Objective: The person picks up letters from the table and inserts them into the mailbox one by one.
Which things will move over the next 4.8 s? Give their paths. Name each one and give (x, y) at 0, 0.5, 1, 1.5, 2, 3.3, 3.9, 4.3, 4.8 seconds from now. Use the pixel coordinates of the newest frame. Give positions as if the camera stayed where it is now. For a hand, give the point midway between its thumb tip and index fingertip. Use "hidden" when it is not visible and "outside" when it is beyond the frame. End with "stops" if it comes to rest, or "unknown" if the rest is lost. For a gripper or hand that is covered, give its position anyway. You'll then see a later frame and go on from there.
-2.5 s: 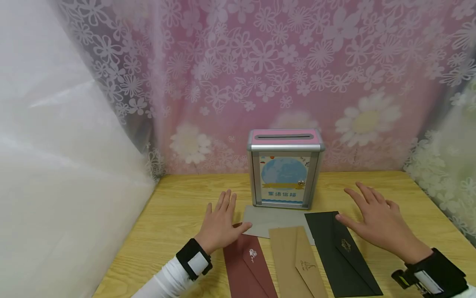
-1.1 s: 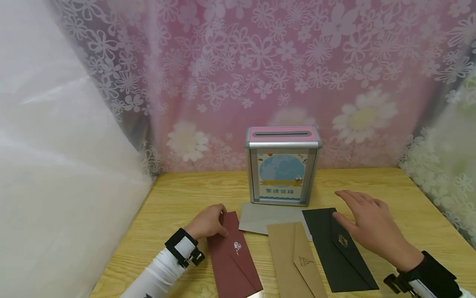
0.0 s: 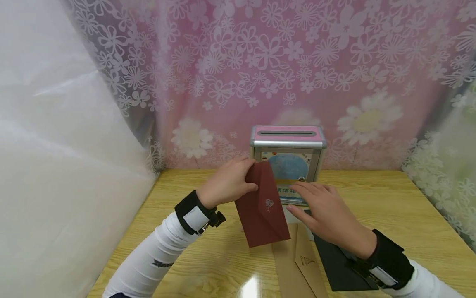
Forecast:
dark red envelope: (261, 204) (271, 207) (280, 189) (285, 154) (291, 116) (291, 116) (285, 122) (284, 130) hidden
left hand: (261, 179) (275, 182) (272, 161) (267, 143) (275, 124) (277, 120) (273, 110) (273, 127) (273, 131)
right hand: (291, 198) (289, 206) (294, 191) (305, 156) (309, 117) (312, 83) (305, 111) (303, 125) (303, 130)

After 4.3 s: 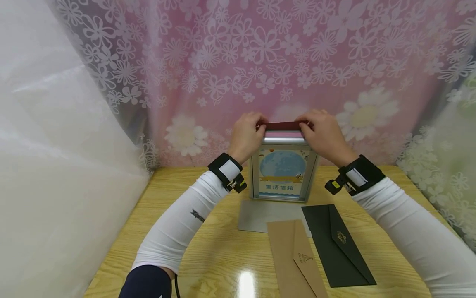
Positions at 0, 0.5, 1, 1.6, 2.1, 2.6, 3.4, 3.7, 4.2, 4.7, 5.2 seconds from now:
tan kraft envelope: (295, 258) (295, 258) (295, 258) (295, 258) (295, 258) (295, 258) (297, 260) (294, 259) (292, 253) (290, 249) (290, 246)
left hand: (270, 124) (270, 128) (265, 127) (246, 164) (256, 192) (273, 214) (284, 237) (283, 235) (279, 227) (282, 218) (283, 214)
right hand: (301, 122) (301, 127) (304, 126) (331, 138) (336, 159) (331, 178) (331, 194) (331, 196) (328, 201) (305, 209) (305, 213)

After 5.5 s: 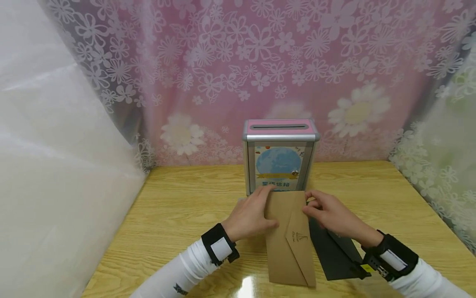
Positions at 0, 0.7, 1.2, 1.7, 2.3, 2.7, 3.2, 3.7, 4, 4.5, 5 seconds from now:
tan kraft envelope: (289, 237) (292, 211) (288, 185) (287, 150) (290, 99) (290, 82) (284, 92) (281, 106) (282, 110) (280, 115) (279, 122)
left hand: (279, 203) (278, 210) (273, 187) (274, 150) (274, 100) (273, 86) (269, 95) (268, 110) (269, 113) (265, 101) (265, 119)
right hand: (304, 205) (315, 183) (314, 174) (312, 150) (313, 97) (313, 80) (306, 88) (308, 68) (304, 78) (299, 101) (297, 117)

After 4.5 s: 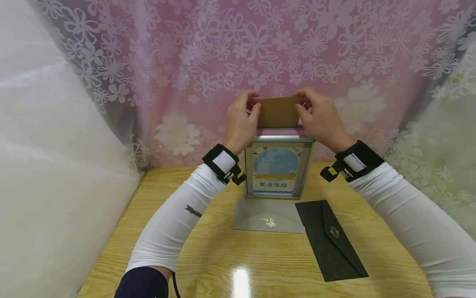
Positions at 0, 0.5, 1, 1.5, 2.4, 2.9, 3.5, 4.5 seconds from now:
tan kraft envelope: (278, 115) (277, 122) (276, 126) hidden hidden hidden hidden hidden
gray envelope: (269, 215) (269, 215) (269, 215) (269, 215) (269, 215) (269, 215) (270, 223) (258, 218)
left hand: (262, 101) (263, 119) (263, 126) (263, 125) (243, 161) (251, 204) (248, 217) (240, 212)
right hand: (298, 101) (295, 117) (295, 124) (294, 124) (329, 133) (338, 159) (337, 176) (331, 186)

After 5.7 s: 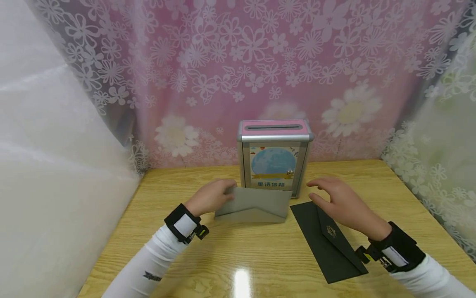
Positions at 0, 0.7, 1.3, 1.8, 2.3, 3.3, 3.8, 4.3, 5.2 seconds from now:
gray envelope: (253, 204) (271, 203) (281, 172) (285, 147) (285, 120) (280, 89) (277, 102) (278, 112) (272, 126)
left hand: (238, 196) (258, 191) (239, 154) (266, 161) (266, 134) (259, 97) (259, 111) (261, 117) (258, 124)
right hand: (311, 191) (286, 194) (306, 170) (313, 146) (310, 126) (299, 98) (297, 96) (302, 82) (290, 123)

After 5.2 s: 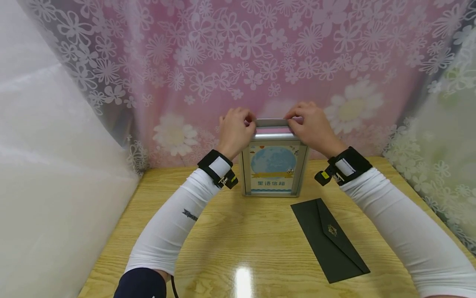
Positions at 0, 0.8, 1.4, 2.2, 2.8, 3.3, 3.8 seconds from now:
black envelope: (327, 236) (327, 236) (327, 236) (327, 236) (329, 239) (323, 244) (314, 248)
left hand: (258, 122) (258, 125) (274, 157) (302, 202) (316, 226) (311, 230) (304, 229)
right hand: (290, 120) (294, 121) (319, 123) (333, 149) (334, 160) (335, 169) (334, 177)

